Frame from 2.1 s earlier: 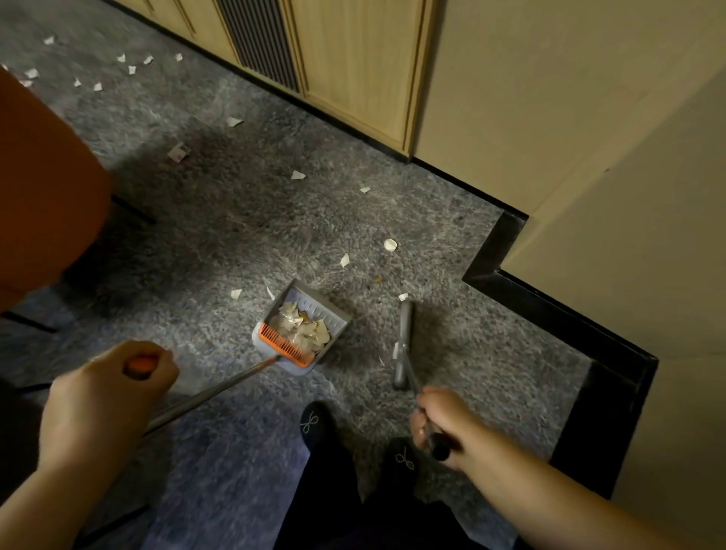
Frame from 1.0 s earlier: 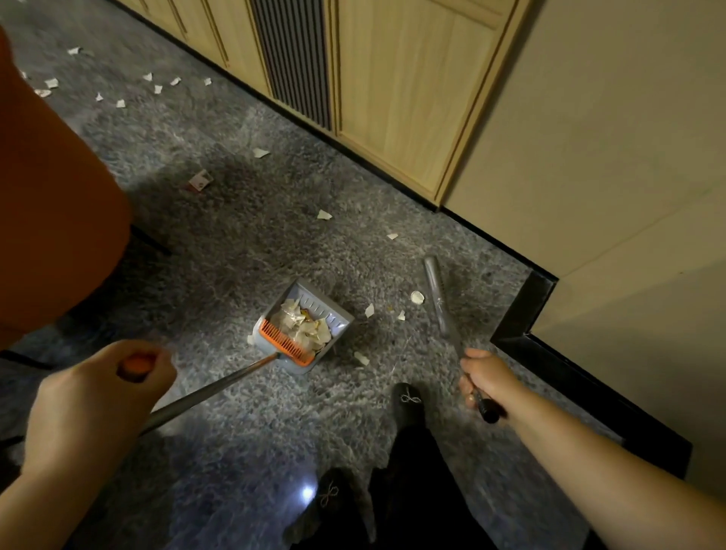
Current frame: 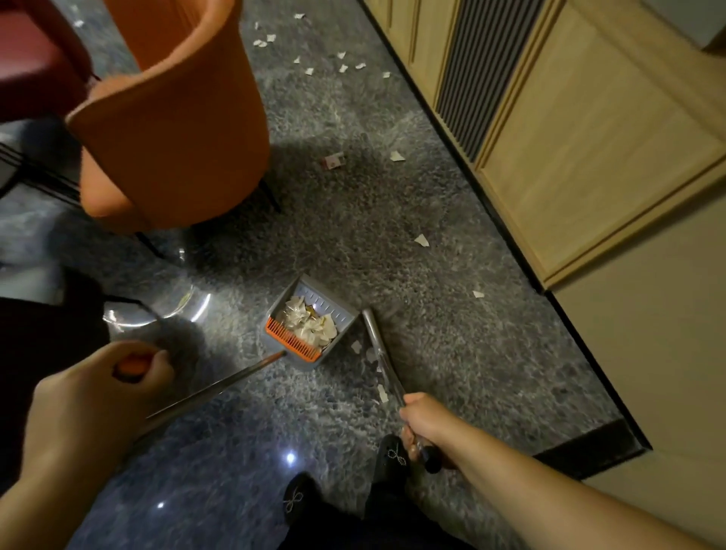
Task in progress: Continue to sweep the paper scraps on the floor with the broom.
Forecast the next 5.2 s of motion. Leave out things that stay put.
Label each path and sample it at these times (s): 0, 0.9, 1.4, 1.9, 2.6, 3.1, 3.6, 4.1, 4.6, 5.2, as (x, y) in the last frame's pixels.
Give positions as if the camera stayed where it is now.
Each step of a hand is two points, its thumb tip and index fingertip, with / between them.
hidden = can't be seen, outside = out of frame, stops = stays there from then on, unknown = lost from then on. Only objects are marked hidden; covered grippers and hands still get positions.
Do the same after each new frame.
gray and orange dustpan: (309, 323) (246, 443) (225, 468) (201, 481) (127, 500) (100, 508) (92, 509) (144, 380) (173, 321) (160, 320)
gray broom with metal handle: (386, 363) (337, 392) (284, 447) (276, 435) (308, 415) (203, 467) (206, 440) (249, 316) (268, 285) (238, 319)
pile of paper scraps: (310, 323) (247, 446) (229, 468) (205, 482) (125, 501) (102, 507) (94, 509) (145, 380) (176, 320) (164, 318)
white paper scrap: (356, 347) (356, 363) hidden hidden hidden hidden hidden hidden hidden hidden
left hand: (153, 358)/(147, 357) (206, 398)/(204, 396) (204, 409)/(201, 404) (118, 458)/(118, 455) (39, 469)/(39, 468) (34, 455)/(32, 454) (22, 462)/(19, 461) (70, 350)/(67, 355) (101, 286)/(98, 292) (101, 280)/(98, 287)
right hand: (407, 416)/(393, 419) (373, 441)/(359, 429) (324, 504)/(310, 493) (325, 498)/(320, 470) (331, 458)/(330, 439) (242, 502)/(241, 484) (259, 482)/(252, 462) (293, 338)/(288, 328) (299, 295)/(292, 294) (284, 344)/(273, 341)

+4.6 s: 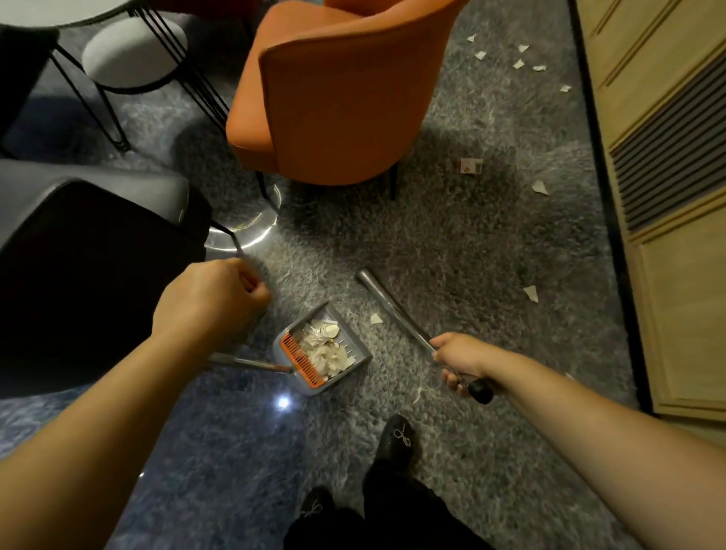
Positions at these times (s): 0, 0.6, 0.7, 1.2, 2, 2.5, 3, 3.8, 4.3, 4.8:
gray and orange dustpan: (321, 349) (309, 343) (306, 344) (286, 354) (396, 320) (590, 288) (718, 248) (668, 117) (643, 41) outside
gray broom with metal handle: (406, 322) (362, 347) (359, 349) (341, 361) (452, 328) (638, 356) outside (656, 229) (648, 144) (641, 71)
pile of paper scraps: (324, 349) (314, 343) (311, 344) (292, 353) (399, 319) (593, 288) (720, 247) (669, 116) (643, 40) outside
white paper scrap: (531, 294) (531, 294) (531, 294) (531, 294) (531, 294) (531, 294) (531, 294) (551, 281) (560, 213) (570, 137)
left hand: (266, 282)/(259, 285) (269, 275)/(259, 277) (270, 276)/(261, 278) (274, 294)/(267, 294) (350, 287)/(341, 294) (553, 247)/(544, 250) (676, 193)/(675, 196) (629, 72)/(628, 72) (601, 6)/(599, 7) outside
right hand: (440, 354)/(427, 342) (407, 405)/(391, 389) (407, 408)/(388, 389) (373, 423)/(373, 405) (475, 424)/(482, 403) (637, 429)/(629, 418) outside/(719, 435) (649, 262)/(634, 260) unknown

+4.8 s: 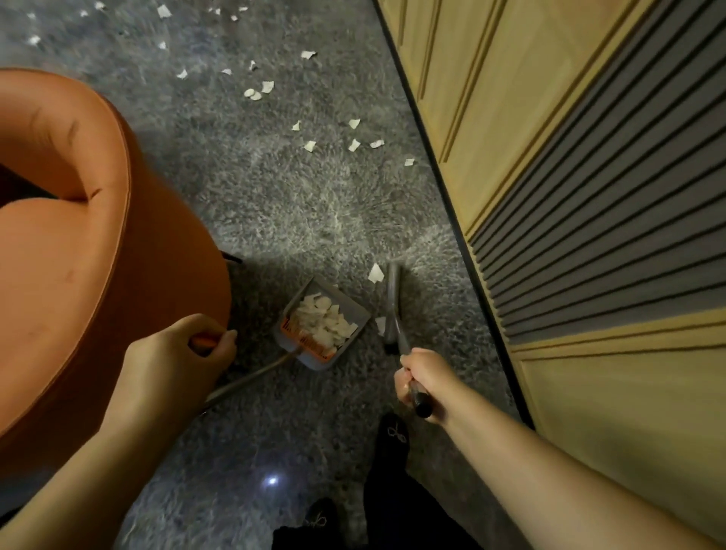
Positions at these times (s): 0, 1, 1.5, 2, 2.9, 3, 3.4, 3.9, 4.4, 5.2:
gray and orange dustpan: (321, 324) (254, 320) (223, 314) (209, 321) (212, 332) (214, 329) (206, 327) (250, 207) (289, 15) outside
gray broom with metal handle: (396, 321) (376, 270) (329, 267) (283, 306) (296, 299) (294, 295) (265, 329) (295, 227) (327, 76) outside
pile of paper scraps: (321, 321) (253, 319) (224, 312) (210, 316) (213, 329) (215, 327) (204, 329) (246, 209) (287, 17) outside
white paper scrap: (381, 325) (331, 274) (314, 268) hidden hidden hidden hidden hidden hidden hidden
white paper scrap: (375, 273) (375, 273) (305, 256) hidden hidden hidden hidden hidden hidden hidden
left hand: (240, 332)/(234, 342) (186, 291)/(177, 300) (177, 266)/(168, 273) (180, 267)/(174, 279) (176, 275)/(171, 286) (178, 275)/(171, 285) (168, 281)/(163, 293) (193, 209)/(185, 217) (230, 16)/(230, 21) outside
right hand: (407, 366)/(403, 351) (399, 306)/(404, 291) (356, 294)/(357, 296) (317, 348)/(317, 341) (332, 328)/(333, 319) (322, 327)/(325, 317) (314, 355)/(306, 349) (351, 268)/(345, 261) (380, 97)/(373, 102) outside

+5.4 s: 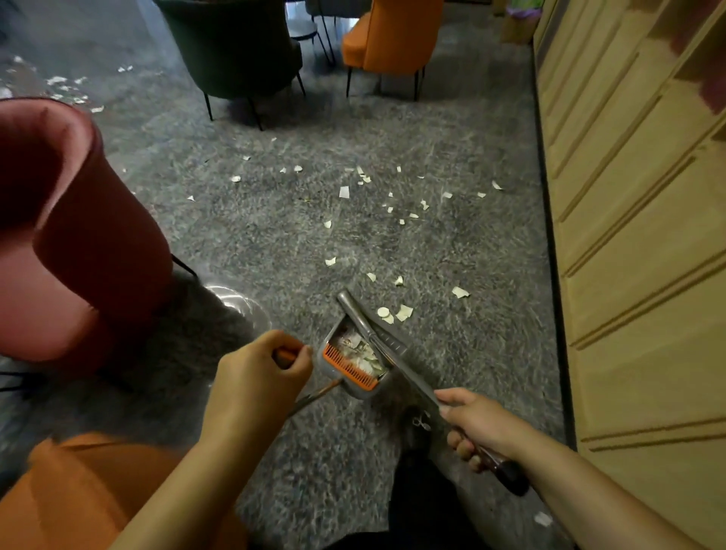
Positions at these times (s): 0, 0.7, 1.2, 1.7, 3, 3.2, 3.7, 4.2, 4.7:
gray and orange dustpan: (361, 355) (295, 129) (227, 59) (186, 8) outside outside outside outside outside
gray broom with metal handle: (388, 353) (316, 164) (253, 93) (209, 46) outside outside outside outside outside
small red and white packet: (351, 339) (285, 122) (219, 52) outside hidden hidden hidden hidden hidden
pile of paper scraps: (362, 355) (295, 130) (228, 60) (187, 9) outside outside outside outside outside
left hand: (310, 346)/(306, 353) (258, 130)/(259, 133) (199, 60)/(198, 61) (160, 10)/(160, 4) outside outside outside outside outside
right hand: (442, 404)/(432, 390) (354, 174)/(348, 176) (286, 101)/(281, 103) (237, 45)/(234, 51) outside outside outside outside outside

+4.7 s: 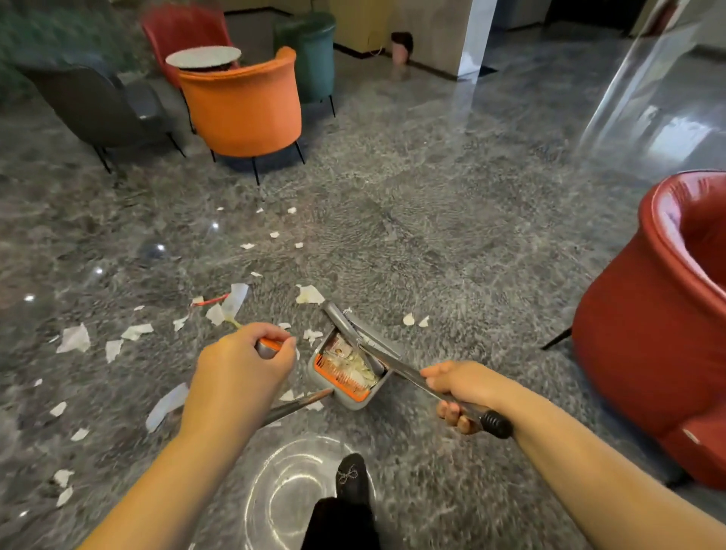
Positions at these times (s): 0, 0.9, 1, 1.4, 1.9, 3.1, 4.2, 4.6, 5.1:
gray and orange dustpan: (353, 363) (379, 135) (383, 121) (383, 89) (376, 56) (383, 19) outside outside outside
gray broom with metal handle: (379, 355) (390, 155) (394, 142) (393, 110) (385, 79) (389, 36) (397, 14) (396, 6) (403, 1)
pile of paper scraps: (349, 362) (378, 135) (381, 121) (381, 89) (375, 56) (382, 19) outside outside outside
left hand: (291, 335)/(292, 339) (351, 119)/(352, 121) (356, 106)/(356, 109) (360, 76)/(360, 78) (360, 46)/(360, 48) (372, 10)/(372, 12) outside outside outside
right hand: (432, 381)/(418, 372) (418, 165)/(411, 162) (420, 151)/(413, 149) (415, 117)/(409, 116) (404, 83)/(398, 88) (400, 36)/(398, 43) (407, 14)/(405, 20) (405, 6)/(403, 11) (412, 1)/(410, 5)

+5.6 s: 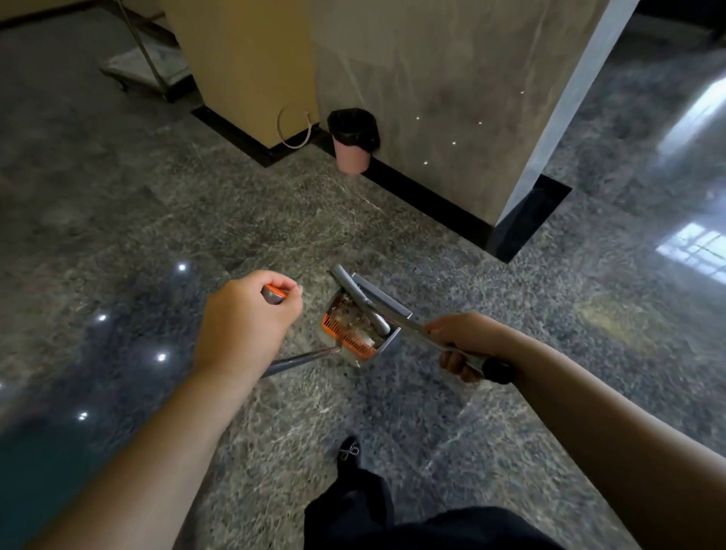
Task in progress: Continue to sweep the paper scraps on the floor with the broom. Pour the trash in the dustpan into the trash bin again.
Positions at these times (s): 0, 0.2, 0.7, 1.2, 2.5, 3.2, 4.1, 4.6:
gray and orange dustpan: (363, 321) (348, 246) (359, 137) (360, 49) outside outside outside outside
gray broom with metal handle: (381, 310) (368, 253) (374, 159) (373, 75) outside (401, 2) outside (416, 2)
pile of paper scraps: (356, 324) (342, 249) (355, 139) (358, 49) outside outside outside outside
left hand: (295, 284)/(294, 289) (293, 217)/(290, 219) (319, 112)/(318, 115) (320, 25)/(319, 29) outside outside outside outside
right hand: (432, 331)/(423, 337) (414, 273)/(403, 276) (411, 168)/(402, 173) (404, 83)/(394, 90) outside/(405, 6) (427, 8)/(418, 13) (434, 5)/(437, 5) (437, 10)/(430, 17)

